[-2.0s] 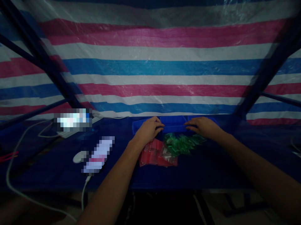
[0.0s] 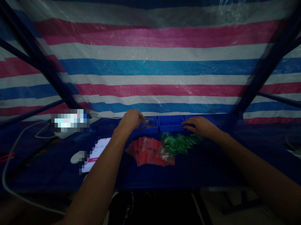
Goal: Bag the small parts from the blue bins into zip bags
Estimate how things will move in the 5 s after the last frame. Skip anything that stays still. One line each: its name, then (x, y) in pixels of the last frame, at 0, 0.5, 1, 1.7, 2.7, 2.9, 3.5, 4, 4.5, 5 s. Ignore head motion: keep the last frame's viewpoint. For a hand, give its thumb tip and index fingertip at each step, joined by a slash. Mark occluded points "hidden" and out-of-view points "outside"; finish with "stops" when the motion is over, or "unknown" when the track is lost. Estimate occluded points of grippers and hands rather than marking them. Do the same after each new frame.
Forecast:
small clear zip bag: (146, 121) (164, 134) stops
small clear zip bag: hidden hidden hidden hidden hidden hidden hidden hidden (148, 123) (151, 117)
left hand: (141, 121)/(145, 119) (158, 133)/(164, 132) (155, 125)/(158, 123) (156, 122)/(149, 122) (156, 122)/(152, 123) (155, 122)/(154, 120) (155, 127)/(154, 125) (149, 127)/(152, 124) (147, 126)/(149, 124) (149, 117)/(151, 115)

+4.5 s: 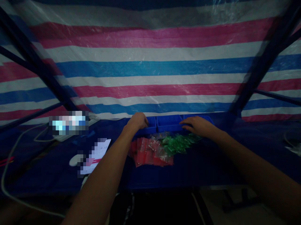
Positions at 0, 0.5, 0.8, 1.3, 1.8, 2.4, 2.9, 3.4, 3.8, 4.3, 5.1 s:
small clear zip bag: (147, 124) (149, 117) (159, 131) (159, 137) (159, 137) (159, 137) (159, 137) hidden hidden hidden hidden
small clear zip bag: hidden hidden hidden hidden hidden hidden (149, 119) (162, 137) stops
left hand: (145, 127)/(148, 124) (147, 118)/(149, 115) (156, 130)/(162, 129) (156, 120)/(156, 122) (153, 126)/(148, 123) (146, 128)/(146, 122) (146, 117)/(150, 116) (160, 135)/(161, 138) (164, 124)/(156, 124) (155, 129)/(150, 131) (157, 128)/(161, 127)

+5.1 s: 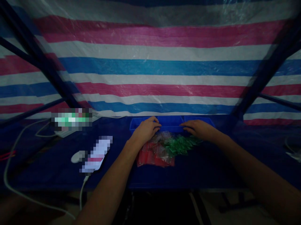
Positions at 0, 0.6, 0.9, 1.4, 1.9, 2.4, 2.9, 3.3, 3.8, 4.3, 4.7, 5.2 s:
small clear zip bag: (163, 136) (163, 136) (163, 136) (163, 136) (166, 139) (168, 133) (169, 131) (171, 130) (171, 130) (170, 131) (170, 131) (171, 129)
left hand: (159, 128)/(162, 127) (158, 128)/(162, 127) (159, 127)/(162, 127) (157, 127)/(161, 122) (166, 132)/(170, 131) (165, 136)/(170, 132) (169, 136)/(170, 132) (170, 131)/(171, 131) (170, 132)/(170, 131) (168, 134)/(169, 132) (168, 134)/(170, 133) (168, 130)/(173, 126)
right hand: (184, 129)/(180, 126) (185, 129)/(179, 125) (185, 129)/(179, 124) (180, 132)/(174, 124) (170, 143)/(165, 139) (173, 134)/(170, 132) (172, 134)/(171, 128) (173, 132)/(174, 126) (173, 132)/(173, 127) (173, 134)/(171, 129) (173, 134)/(171, 131) (175, 131)/(174, 129)

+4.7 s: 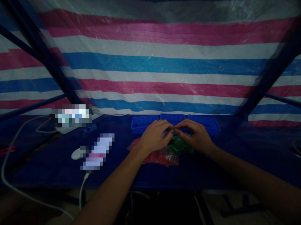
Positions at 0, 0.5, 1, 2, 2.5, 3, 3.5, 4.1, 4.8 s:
small clear zip bag: (174, 129) (175, 127) (173, 122) (171, 127) (174, 128) (175, 126) (172, 127) (167, 134) (168, 135)
left hand: (172, 132)/(174, 130) (173, 127)/(177, 124) (172, 127)/(170, 120) (171, 126)/(174, 120) (174, 129)/(173, 120) (175, 126)/(178, 123) (172, 127)/(170, 111) (171, 137)/(171, 132) (165, 130)/(170, 126)
right hand: (178, 131)/(175, 129) (179, 129)/(178, 127) (178, 128)/(180, 121) (179, 132)/(174, 127) (178, 129)/(176, 126) (179, 130)/(175, 127) (180, 130)/(174, 125) (180, 127)/(180, 111) (180, 128)/(177, 123)

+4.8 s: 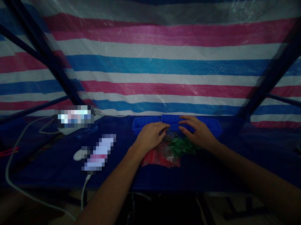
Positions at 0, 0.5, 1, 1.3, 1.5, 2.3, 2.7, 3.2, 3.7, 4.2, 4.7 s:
small clear zip bag: hidden (176, 129) (175, 129) (176, 128) (176, 128) (177, 129) (176, 129) (176, 128) (168, 133) (170, 135) (172, 131)
left hand: (166, 131)/(172, 127) (176, 130)/(177, 122) (173, 129)/(175, 126) (174, 130)/(176, 126) (174, 131)/(177, 125) (176, 134)/(177, 124) (175, 132)/(177, 127) (175, 132)/(177, 126) (167, 129)/(168, 127) (167, 137)/(171, 133) (168, 131)/(171, 127)
right hand: (181, 128)/(178, 124) (178, 132)/(177, 127) (179, 130)/(176, 127) (179, 131)/(177, 125) (178, 131)/(177, 125) (179, 131)/(178, 123) (178, 131)/(177, 125) (179, 131)/(180, 124) (188, 120)/(186, 119) (180, 130)/(176, 127) (179, 132)/(176, 128)

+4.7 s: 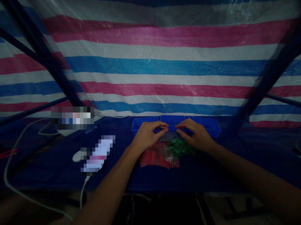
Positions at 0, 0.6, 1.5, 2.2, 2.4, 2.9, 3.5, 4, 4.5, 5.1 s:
small clear zip bag: (171, 131) (174, 129) (172, 132) (173, 131) (174, 131) (175, 131) (173, 127) (171, 128) (167, 137) hidden
small green zip bag: hidden hidden hidden hidden hidden hidden hidden hidden (177, 143) (175, 133)
left hand: (167, 131)/(170, 127) (173, 133)/(175, 127) (171, 138)/(177, 126) (171, 135)/(176, 123) (172, 136)/(175, 127) (173, 130)/(175, 127) (173, 130)/(173, 123) (171, 129)/(171, 126) (164, 125)/(167, 120) (173, 130)/(173, 125)
right hand: (178, 133)/(175, 128) (177, 133)/(177, 127) (175, 137)/(172, 131) (177, 135)/(173, 129) (177, 135)/(174, 131) (179, 131)/(178, 129) (177, 137)/(174, 135) (179, 132)/(174, 128) (173, 143)/(168, 137) (177, 133)/(174, 131)

